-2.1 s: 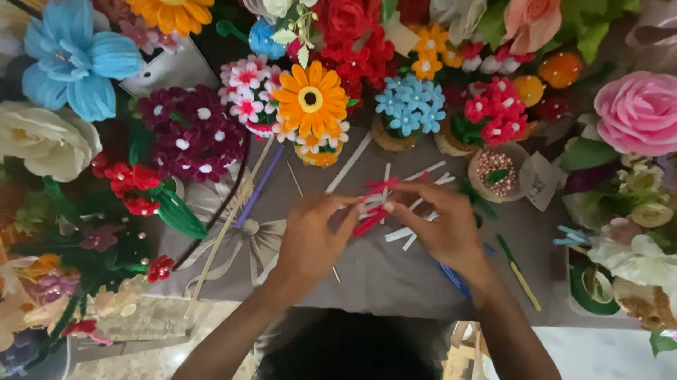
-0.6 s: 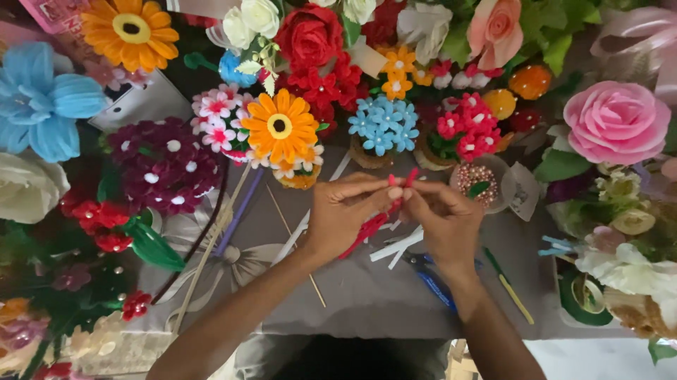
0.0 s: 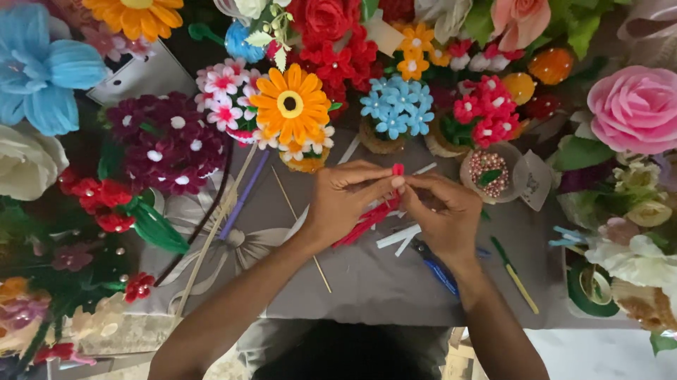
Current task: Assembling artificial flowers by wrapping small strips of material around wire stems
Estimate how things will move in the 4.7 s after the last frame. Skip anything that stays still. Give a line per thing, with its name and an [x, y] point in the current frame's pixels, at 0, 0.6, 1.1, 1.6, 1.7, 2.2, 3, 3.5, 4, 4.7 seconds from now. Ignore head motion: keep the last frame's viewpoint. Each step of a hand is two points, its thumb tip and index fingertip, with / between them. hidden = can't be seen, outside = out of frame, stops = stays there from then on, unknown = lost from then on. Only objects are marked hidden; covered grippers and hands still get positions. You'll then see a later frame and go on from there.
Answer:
short red pipe cleaner: [398, 172] [396, 170] [396, 170] [393, 169] [390, 166] [400, 202] [397, 204] [394, 206] [392, 210] [396, 198]
left hand: [401, 180]/[397, 170] [388, 172]/[400, 164] [400, 179]/[398, 169] [395, 175]/[396, 167] [389, 174]/[390, 166] [398, 214]/[403, 205] [393, 215]/[398, 209] [388, 220]/[390, 220] [386, 223]/[389, 218] [394, 208]/[397, 202]
right hand: [399, 186]/[401, 185] [395, 185]/[395, 181] [394, 184]/[391, 184] [387, 189]/[387, 182] [404, 181]/[402, 175] [406, 202]/[405, 194] [402, 206]/[400, 198] [400, 208]/[397, 202] [398, 214]/[393, 203] [405, 195]/[400, 187]

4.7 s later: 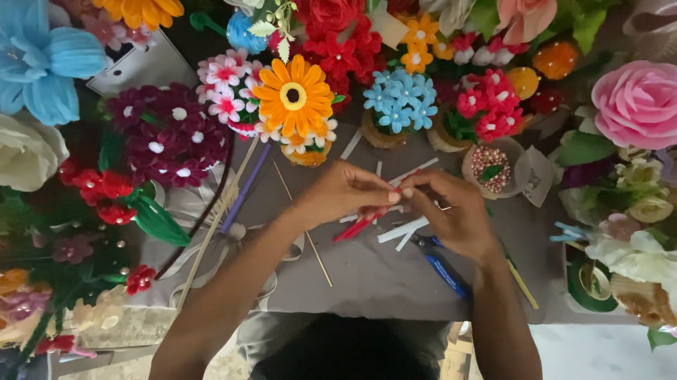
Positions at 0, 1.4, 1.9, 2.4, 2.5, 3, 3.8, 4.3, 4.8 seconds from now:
short red pipe cleaner: [399, 192] [407, 184] [416, 174] [416, 179] [417, 177] [421, 180] [398, 216] stops
short white pipe cleaner: [397, 232] [397, 232] [397, 232] [420, 218] [418, 215] [410, 174] [418, 175] [417, 180] [424, 180]
left hand: [396, 202]/[399, 196] [397, 193]/[393, 199] [400, 230]/[396, 227] [398, 228]/[397, 224] [402, 224]/[400, 221] [405, 192]/[399, 190] [403, 198]/[404, 189] [401, 196]/[404, 188] [400, 189]/[398, 184]
right hand: [408, 189]/[402, 181] [424, 182]/[419, 177] [435, 178]/[434, 168] [434, 185]/[433, 175] [435, 184]/[433, 177] [438, 182]/[439, 175] [431, 179]/[434, 162] [435, 173]/[436, 167] [447, 177]/[448, 176]

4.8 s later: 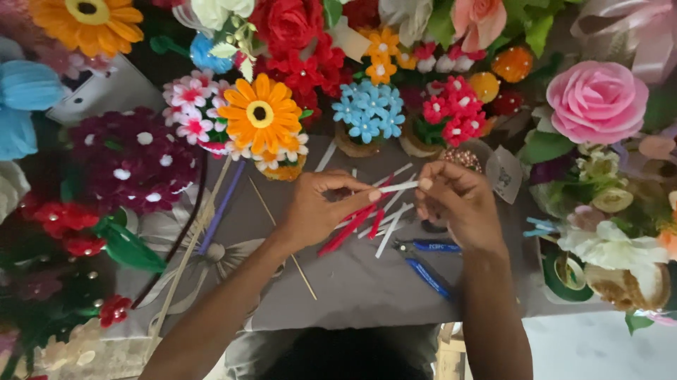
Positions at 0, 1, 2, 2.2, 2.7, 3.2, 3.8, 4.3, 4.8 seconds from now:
short white pipe cleaner: [398, 187] [382, 202] [380, 194] [384, 194] [381, 198] [385, 189] [384, 187] [379, 193] [401, 184]
left hand: [377, 196]/[374, 192] [373, 197]/[375, 190] [374, 200]/[376, 195] [375, 201]/[379, 200] [374, 205]/[378, 201] [375, 199]/[381, 190] [372, 194]/[380, 191] [368, 198]/[367, 206] [367, 212]/[367, 212]
right hand: [422, 182]/[423, 181] [396, 200]/[394, 196] [391, 196]/[387, 182] [389, 199]/[386, 187] [388, 198]/[387, 194] [395, 182]/[394, 184] [396, 181]/[395, 182] [392, 192]/[389, 188] [411, 216]/[402, 211]

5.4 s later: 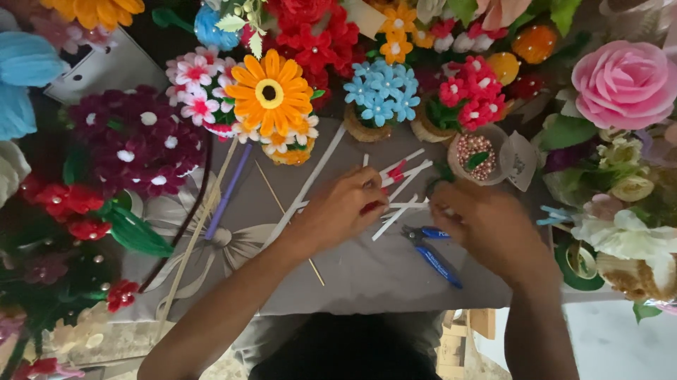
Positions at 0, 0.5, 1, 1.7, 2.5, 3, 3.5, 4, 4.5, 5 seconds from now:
short white pipe cleaner: [400, 205] [379, 187] [384, 182] [385, 177] [376, 178] [371, 172] [382, 170] [385, 195] [394, 186] [394, 181]
left hand: [383, 210]/[381, 206] [399, 192]/[402, 183] [392, 186]/[396, 178] [404, 192]/[400, 183] [400, 196]/[397, 192] [399, 196]/[399, 193] [389, 167]/[393, 164] [379, 180]/[385, 175] [393, 196]/[396, 184] [390, 194]/[394, 184]
right hand: [439, 219]/[436, 206] [410, 205]/[412, 194] [417, 198]/[420, 193] [417, 201]/[419, 194] [403, 190]/[407, 189] [405, 202]/[409, 200] [405, 204]/[406, 200] [408, 199]/[411, 196] [404, 190]/[405, 186] [402, 187]/[405, 183]

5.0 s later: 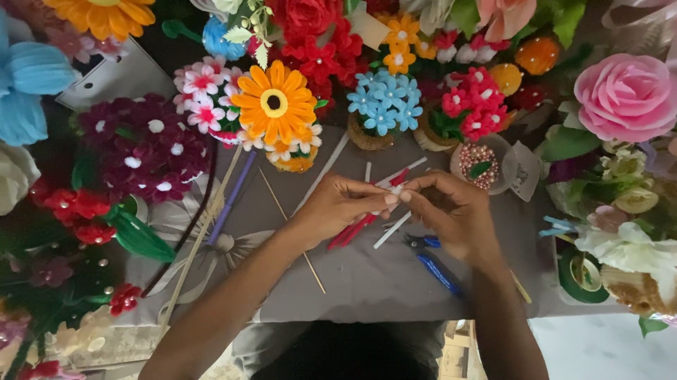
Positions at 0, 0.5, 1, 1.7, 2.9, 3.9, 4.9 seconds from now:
short white pipe cleaner: [392, 229] [392, 229] [392, 229] [392, 229] [392, 229] [395, 187] [373, 182]
left hand: [393, 202]/[397, 193] [391, 203]/[393, 195] [395, 208]/[399, 199] [393, 205]/[396, 189] [384, 195]/[386, 195] [395, 199]/[399, 182] [387, 181]/[385, 191]
right hand: [404, 196]/[407, 192] [404, 194]/[404, 189] [405, 203]/[403, 197] [410, 189]/[409, 187] [415, 213]/[408, 206] [418, 206]/[416, 192] [405, 211]/[404, 205]

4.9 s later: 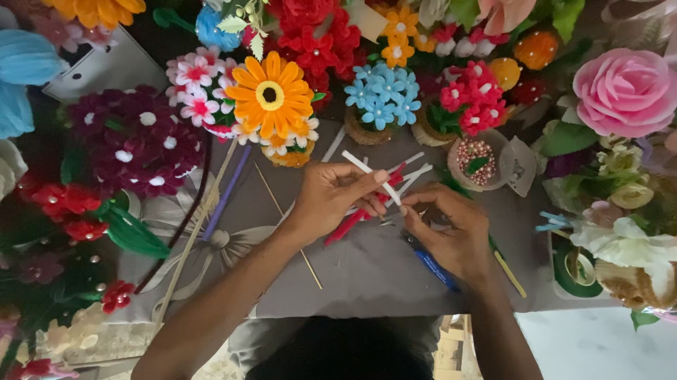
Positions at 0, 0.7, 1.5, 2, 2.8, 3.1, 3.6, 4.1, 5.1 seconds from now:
short white pipe cleaner: [372, 177] [376, 176] [374, 175] [374, 174] [378, 206] [378, 216] [379, 220] [389, 193] [391, 192]
left hand: [385, 176]/[383, 187] [389, 174]/[388, 187] [386, 175]/[384, 185] [374, 160]/[379, 166] [382, 184]/[390, 189] [390, 213]/[387, 224] [389, 219]/[394, 221] [388, 204]/[395, 200] [391, 203]/[398, 198]
right hand: [403, 207]/[403, 201] [417, 191]/[414, 191] [409, 196]/[410, 190] [401, 206]/[399, 200] [413, 210]/[412, 204] [401, 211]/[400, 209] [399, 208]/[396, 202] [398, 198]/[397, 193] [397, 193]/[398, 194]

